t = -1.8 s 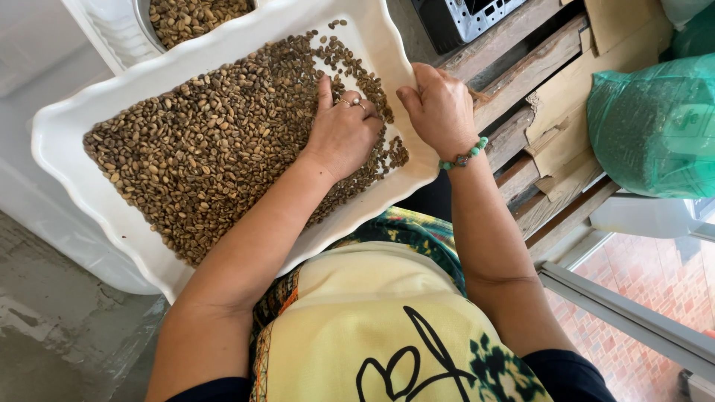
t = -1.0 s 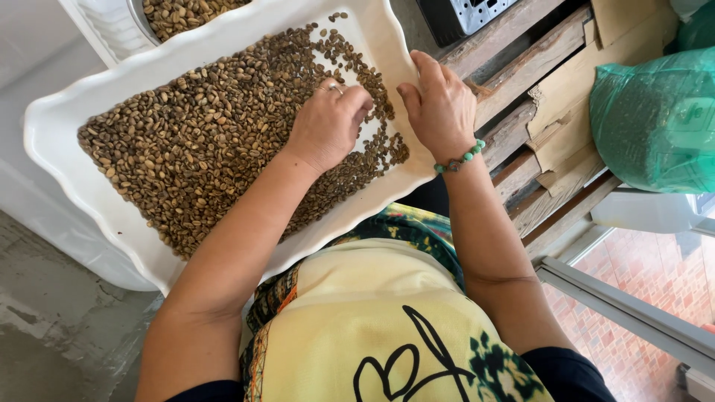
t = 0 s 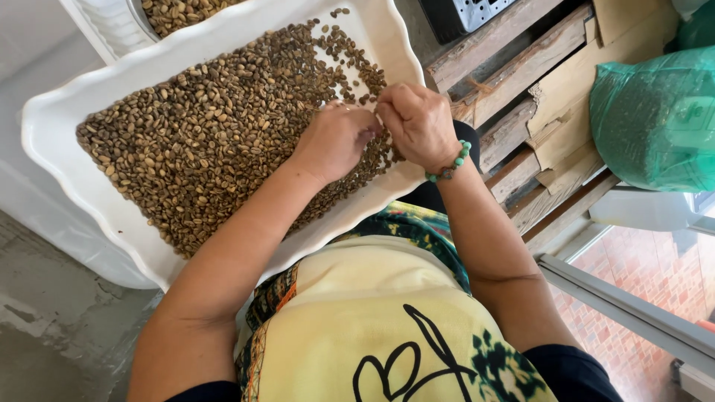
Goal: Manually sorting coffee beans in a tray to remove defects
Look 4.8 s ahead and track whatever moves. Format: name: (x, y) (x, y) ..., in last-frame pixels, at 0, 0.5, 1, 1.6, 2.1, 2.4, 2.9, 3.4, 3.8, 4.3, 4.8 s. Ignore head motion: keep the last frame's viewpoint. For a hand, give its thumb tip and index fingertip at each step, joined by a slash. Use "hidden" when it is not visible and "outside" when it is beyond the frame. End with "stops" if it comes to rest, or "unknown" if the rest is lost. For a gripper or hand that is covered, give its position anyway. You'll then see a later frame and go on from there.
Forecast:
left hand: (375, 134)/(377, 140) (377, 148)/(371, 152) (372, 122)/(373, 125) (376, 120)/(376, 110) (375, 148)/(365, 146) (369, 139)/(368, 147) (371, 137)/(368, 146) (380, 118)/(383, 128) (369, 148)/(375, 146) (393, 170)/(410, 156) (351, 142)/(354, 128)
right hand: (384, 100)/(384, 109) (411, 94)/(408, 94) (383, 121)/(378, 112) (372, 124)/(372, 115) (417, 115)/(415, 115) (388, 117)/(381, 122) (386, 125)/(380, 129) (378, 122)/(373, 115) (415, 110)/(411, 119) (433, 94)/(427, 92) (418, 119)/(420, 111)

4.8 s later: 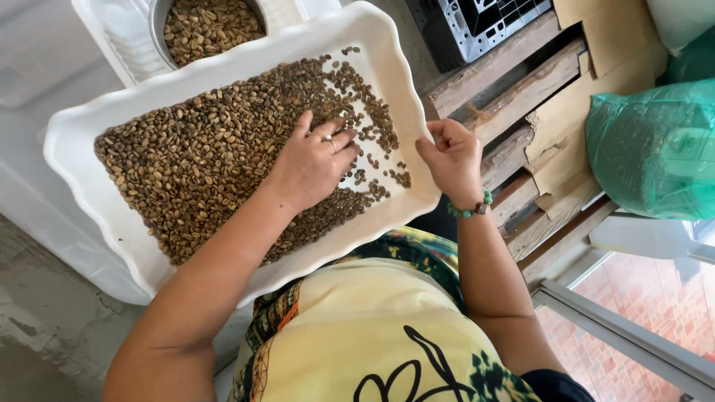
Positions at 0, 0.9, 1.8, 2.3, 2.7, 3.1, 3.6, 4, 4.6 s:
white scalloped tray of coffee beans: (248, 154) (256, 167) (247, 168) stops
left hand: (354, 164)/(358, 150) (354, 157)/(357, 130) (317, 140)/(320, 103) (316, 141)/(322, 108) (320, 135)/(328, 128) (307, 139)/(314, 130) (292, 137)/(304, 120) (294, 132)/(301, 116) (289, 99)/(303, 110)
right hand: (419, 142)/(421, 134) (429, 164)/(434, 154) (363, 107)/(348, 81) (350, 88)/(340, 78) (354, 114)/(346, 106) (348, 123)/(346, 119) (343, 123)/(331, 116) (336, 117)/(330, 117) (352, 105)/(350, 113)

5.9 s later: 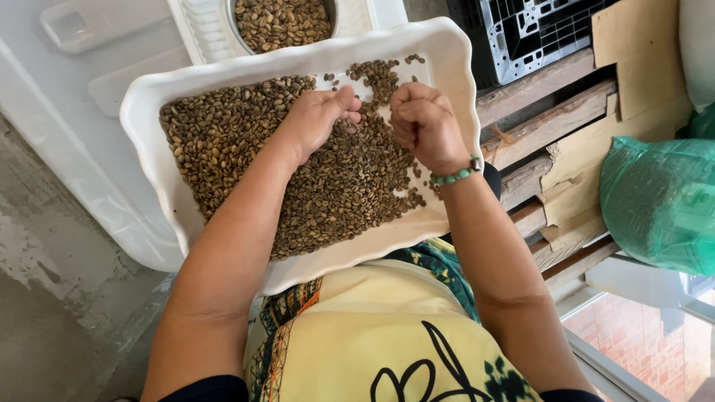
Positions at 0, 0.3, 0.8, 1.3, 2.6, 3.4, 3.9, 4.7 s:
left hand: (350, 87)/(362, 110) (364, 128)/(370, 114) (366, 145)/(371, 136) (370, 142)/(374, 123) (364, 138)/(373, 109) stops
right hand: (403, 111)/(399, 115) (441, 116)/(428, 122) (411, 127)/(408, 142) (398, 150)/(385, 144) (408, 142)/(392, 129) (394, 109)/(397, 115) (403, 107)/(404, 109) (394, 181)/(389, 168)

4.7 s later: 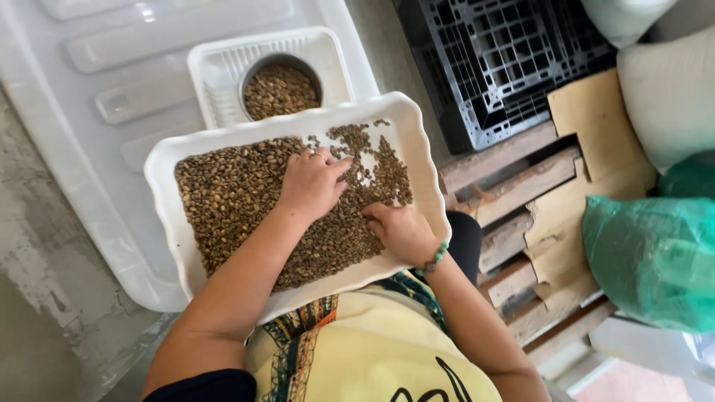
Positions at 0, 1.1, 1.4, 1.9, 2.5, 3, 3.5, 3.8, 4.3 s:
left hand: (345, 186)/(351, 165) (349, 190)/(357, 169) (349, 186)/(355, 168) (349, 188)/(355, 167) (350, 187)/(356, 167) (350, 187)/(356, 168) (350, 186)/(356, 168) (350, 174)/(356, 159) (352, 160)/(354, 157)
right hand: (370, 224)/(366, 213) (370, 238)/(373, 230) (374, 205)/(368, 198) (384, 174)/(370, 152) (383, 157)/(370, 152) (382, 153)/(371, 151) (379, 160)/(377, 167) (373, 165)/(379, 168) (374, 163)/(373, 160)

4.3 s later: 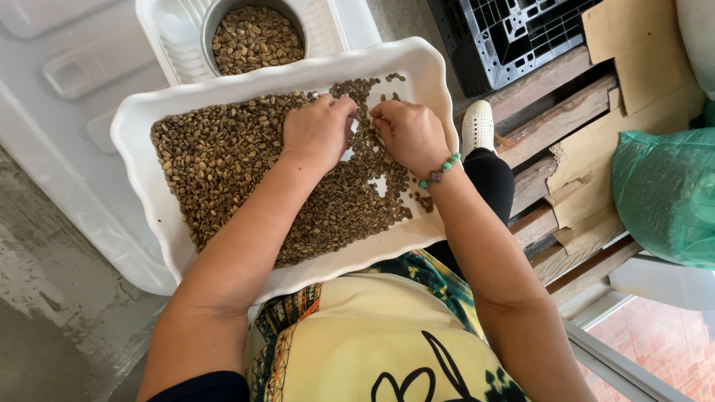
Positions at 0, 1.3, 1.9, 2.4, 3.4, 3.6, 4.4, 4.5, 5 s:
white scalloped tray of coffee beans: (287, 168) (287, 168) (287, 168) (287, 168) (287, 168) (287, 168) (301, 181) stops
left hand: (352, 120)/(354, 116) (343, 124)/(347, 124) (358, 136)/(365, 135) (354, 143)/(355, 138) (320, 141)/(319, 140) (296, 140)/(280, 112) (297, 141)/(290, 117) (299, 143)/(290, 117) (301, 146)/(290, 127)
right hand: (377, 121)/(377, 117) (405, 114)/(404, 119) (408, 119)/(397, 123) (348, 81)/(336, 72) (315, 124)/(302, 101) (316, 153)/(302, 137) (301, 32)/(324, 39) (311, 36)/(337, 40) (272, 82)/(272, 86)

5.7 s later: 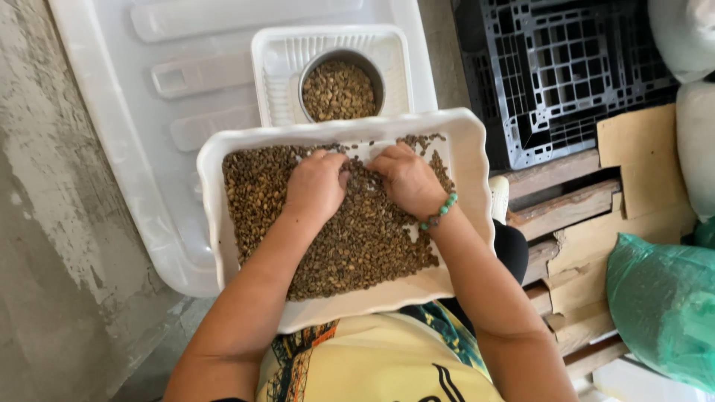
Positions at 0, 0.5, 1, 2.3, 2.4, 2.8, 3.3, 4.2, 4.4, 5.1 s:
white scalloped tray of coffee beans: (346, 216) (346, 216) (346, 216) (346, 216) (346, 216) (346, 216) (352, 213) (367, 215) stops
small handful of coffee beans: hidden hidden (354, 163) (391, 182) (391, 182) (386, 181) hidden hidden hidden hidden
left hand: (347, 174)/(346, 161) (348, 169)/(349, 160) (342, 136)/(361, 149) (365, 138)/(400, 154) (366, 138)/(400, 153) (364, 141)/(397, 154) (379, 156)/(392, 154) (368, 148)/(379, 146) (364, 148)/(375, 144) (373, 154)/(382, 148)
right hand: (380, 167)/(371, 171) (387, 171)/(376, 175) (385, 180)/(375, 173) (410, 169)/(408, 159) (410, 169)/(408, 159) (408, 168)/(405, 167) (476, 171)/(498, 147) (414, 164)/(410, 158) (401, 160)/(399, 153) (403, 189)/(398, 185)

